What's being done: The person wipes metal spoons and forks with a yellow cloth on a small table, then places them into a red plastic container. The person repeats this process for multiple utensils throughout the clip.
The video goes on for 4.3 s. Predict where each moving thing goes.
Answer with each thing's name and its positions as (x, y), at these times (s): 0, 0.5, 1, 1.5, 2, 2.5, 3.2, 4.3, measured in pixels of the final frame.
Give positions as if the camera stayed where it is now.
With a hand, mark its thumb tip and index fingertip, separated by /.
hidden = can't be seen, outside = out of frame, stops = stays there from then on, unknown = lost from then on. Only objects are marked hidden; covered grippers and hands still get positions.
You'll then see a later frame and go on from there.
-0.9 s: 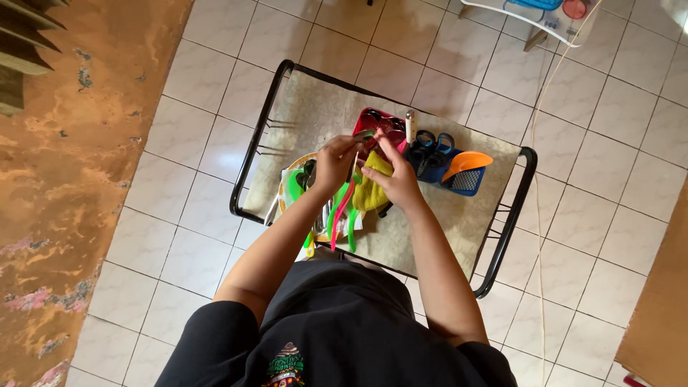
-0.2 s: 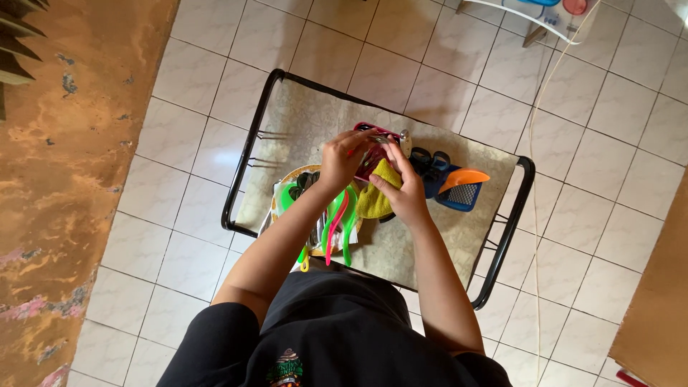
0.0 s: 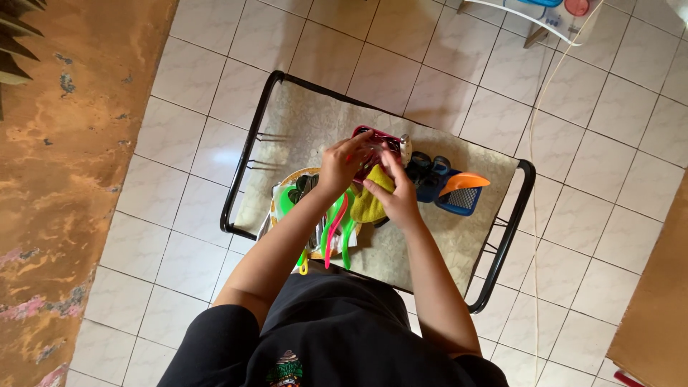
yellow cloth: (372, 196) (364, 186) (366, 185) (367, 192) (343, 229) (331, 246) (331, 253) (329, 243)
left hand: (367, 150)/(371, 134) (360, 155)/(358, 144) (353, 144)/(357, 134) (332, 148)/(332, 144) (305, 202)/(303, 202) (304, 224)/(302, 217) (313, 219)/(309, 215) (294, 196)/(291, 195)
right hand: (363, 181)/(383, 147) (351, 168)/(369, 144) (353, 166)/(369, 147) (366, 180)/(378, 161) (342, 221)/(349, 204) (331, 237)/(335, 224) (330, 245)/(335, 231) (328, 234)/(334, 221)

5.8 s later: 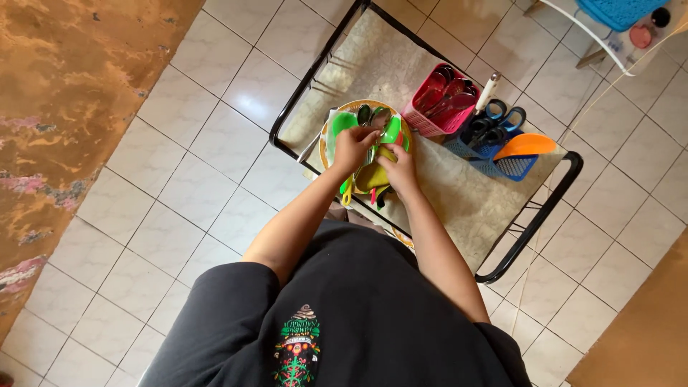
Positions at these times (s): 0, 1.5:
yellow cloth: (376, 173) (391, 152)
metal spoon: (375, 133) (382, 148)
left hand: (379, 133)/(377, 129) (383, 156)/(383, 159)

